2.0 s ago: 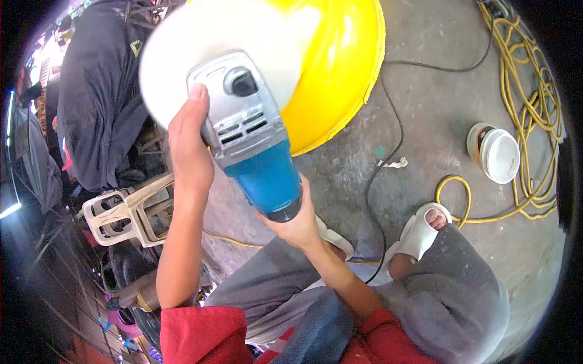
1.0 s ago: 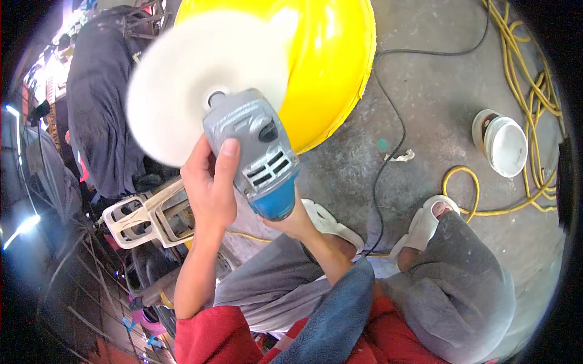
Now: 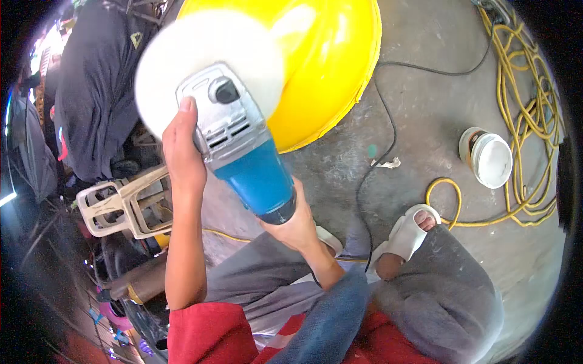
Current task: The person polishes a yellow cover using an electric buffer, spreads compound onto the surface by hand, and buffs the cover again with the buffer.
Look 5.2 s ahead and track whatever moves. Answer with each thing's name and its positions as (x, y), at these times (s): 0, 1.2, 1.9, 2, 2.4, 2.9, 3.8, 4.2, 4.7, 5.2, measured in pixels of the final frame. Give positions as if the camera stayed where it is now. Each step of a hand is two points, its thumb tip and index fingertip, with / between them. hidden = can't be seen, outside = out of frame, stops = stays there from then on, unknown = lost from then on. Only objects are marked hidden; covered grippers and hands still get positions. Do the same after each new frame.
blue electric buffer with white pad: (228, 130) (238, 110) (263, 95) (273, 84) (264, 120) (267, 108) (270, 115) (226, 152) (250, 105) (255, 107)
left hand: (183, 102)/(204, 107) (190, 71)/(208, 74) (246, 44)/(244, 67) (266, 33)/(256, 58) (270, 72)/(260, 87) (284, 70)/(266, 79) (287, 77)/(266, 82) (199, 122)/(205, 129) (212, 71)/(210, 108) (217, 82)/(213, 109)
right hand: (259, 215)/(285, 174) (289, 210)/(310, 160) (273, 199)/(293, 151) (274, 193)/(295, 144) (273, 213)/(289, 165) (266, 209)/(279, 160) (267, 212)/(278, 163) (269, 220)/(282, 175) (275, 207)/(295, 162) (273, 205)/(291, 163)

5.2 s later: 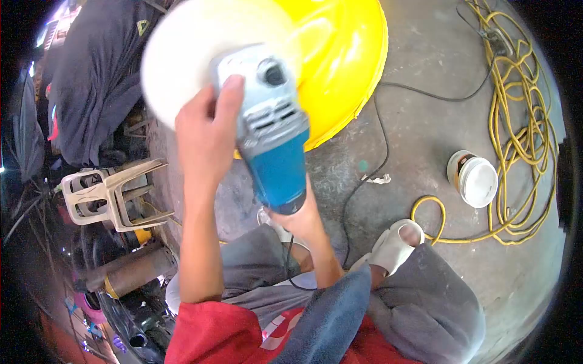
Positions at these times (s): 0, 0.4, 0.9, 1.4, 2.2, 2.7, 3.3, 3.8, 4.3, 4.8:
blue electric buffer with white pad: (262, 111) (259, 124) (274, 111) (290, 100) (265, 110) (232, 144) (266, 123) (292, 112) (249, 139) (223, 150)
left hand: (235, 82)/(224, 108) (248, 85)/(236, 112) (273, 64)/(246, 106) (292, 46)/(257, 92) (238, 56)/(230, 98) (199, 110)/(205, 137) (237, 96)/(230, 113) (272, 78)/(255, 93) (227, 110)/(220, 129) (174, 132)/(188, 140)
right hand: (267, 209)/(288, 170) (270, 216)/(291, 173) (282, 217)/(298, 170) (294, 219)/(310, 167) (295, 212)/(311, 164) (275, 222)/(289, 178) (268, 210)/(288, 170) (273, 204)/(288, 172) (267, 219)/(285, 175) (280, 227)/(292, 179)

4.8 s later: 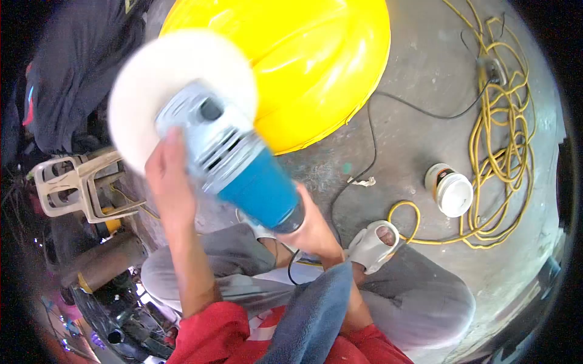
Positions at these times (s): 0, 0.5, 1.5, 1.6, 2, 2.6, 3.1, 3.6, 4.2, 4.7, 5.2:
blue electric buffer with white pad: (221, 152) (277, 175) (335, 85) (301, 109) (214, 173) (266, 139) (321, 101) (316, 92) (221, 174) (320, 62) (330, 47)
left hand: (173, 131)/(184, 139) (212, 149)/(241, 145) (267, 57)/(296, 104) (232, 88)/(265, 116) (174, 162)/(200, 148) (213, 118)/(234, 111) (265, 67)/(276, 72) (262, 60)/(274, 68) (179, 146)/(200, 141) (315, 5)/(277, 43) outside/(294, 25)
right hand: (274, 230)/(287, 182) (342, 289)/(375, 223) (387, 264)/(438, 189) (372, 269)/(423, 195) (305, 280)/(329, 204) (344, 279)/(379, 207) (368, 278)/(402, 204) (379, 283)/(412, 201) (283, 279)/(308, 223) (293, 206)/(321, 159) (299, 196)/(327, 147)

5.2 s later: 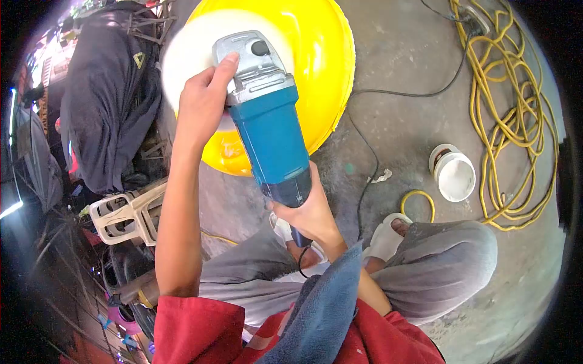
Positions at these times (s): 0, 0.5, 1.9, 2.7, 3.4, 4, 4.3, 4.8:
blue electric buffer with white pad: (259, 91) (242, 101) (264, 80) (275, 102) (212, 199) (212, 190) (171, 206) (228, 168)
left hand: (228, 59)/(231, 85) (212, 77)/(224, 97) (226, 74)/(271, 99) (240, 90)/(279, 112) (193, 196)/(214, 181) (188, 185)/(211, 177) (141, 206)/(151, 191) (197, 166)/(206, 161)
right hand: (272, 204)/(294, 162) (280, 210)/(298, 167) (336, 231)/(385, 164) (336, 247)/(382, 183) (266, 268)/(282, 212) (267, 271)/(279, 222) (223, 245)/(224, 207) (238, 225)/(254, 194)

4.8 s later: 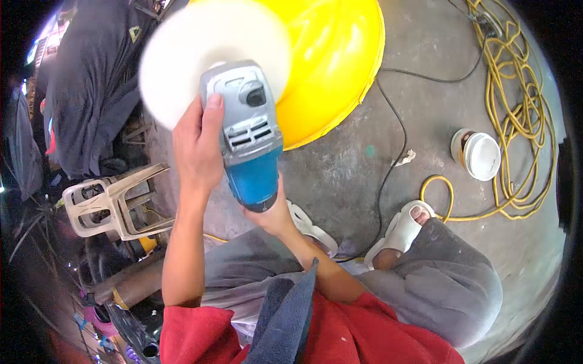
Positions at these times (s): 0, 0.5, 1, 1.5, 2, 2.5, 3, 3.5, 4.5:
blue electric buffer with white pad: (244, 123) (224, 151) (276, 107) (233, 132) (255, 100) (275, 80) (302, 59) (325, 58) (249, 123)
left hand: (216, 96)/(222, 102) (200, 136)/(205, 127) (271, 81)/(254, 90) (211, 103)/(212, 110) (228, 57)/(226, 68) (267, 29)/(245, 62) (317, 1)/(278, 35) (354, 10)/(310, 31) (229, 81)/(226, 107)
right hand: (242, 207)/(265, 168) (236, 220)/(255, 182) (247, 198)/(265, 162) (247, 217)/(266, 177) (270, 210)/(288, 165) (274, 204)/(292, 157) (292, 198)/(306, 145) (305, 198)/(313, 139) (282, 223)/(294, 172)

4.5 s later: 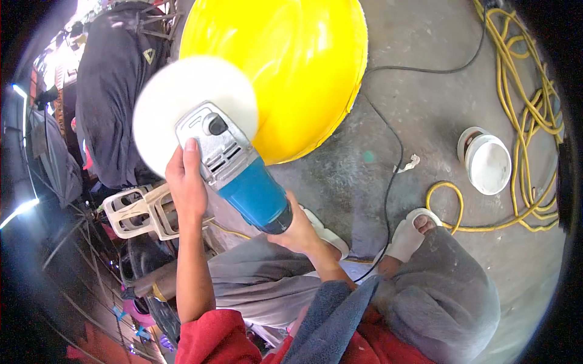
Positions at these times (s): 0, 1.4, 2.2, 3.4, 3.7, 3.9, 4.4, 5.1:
blue electric buffer with white pad: (223, 159) (186, 191) (210, 209) (232, 199) (237, 183) (249, 164) (242, 178) (234, 200)
left hand: (190, 138)/(201, 152) (154, 188)/(162, 181) (185, 197)/(204, 184) (199, 185)/(226, 183) (199, 168)/(226, 168) (202, 157)/(233, 162) (201, 168)/(229, 166) (212, 191)/(234, 184)
right hand: (266, 237)/(279, 190) (244, 243)/(245, 201) (245, 280)/(252, 241) (253, 290)/(270, 251) (259, 292)/(287, 249) (278, 294)/(326, 256) (278, 287)/(296, 237) (277, 281)/(287, 229)

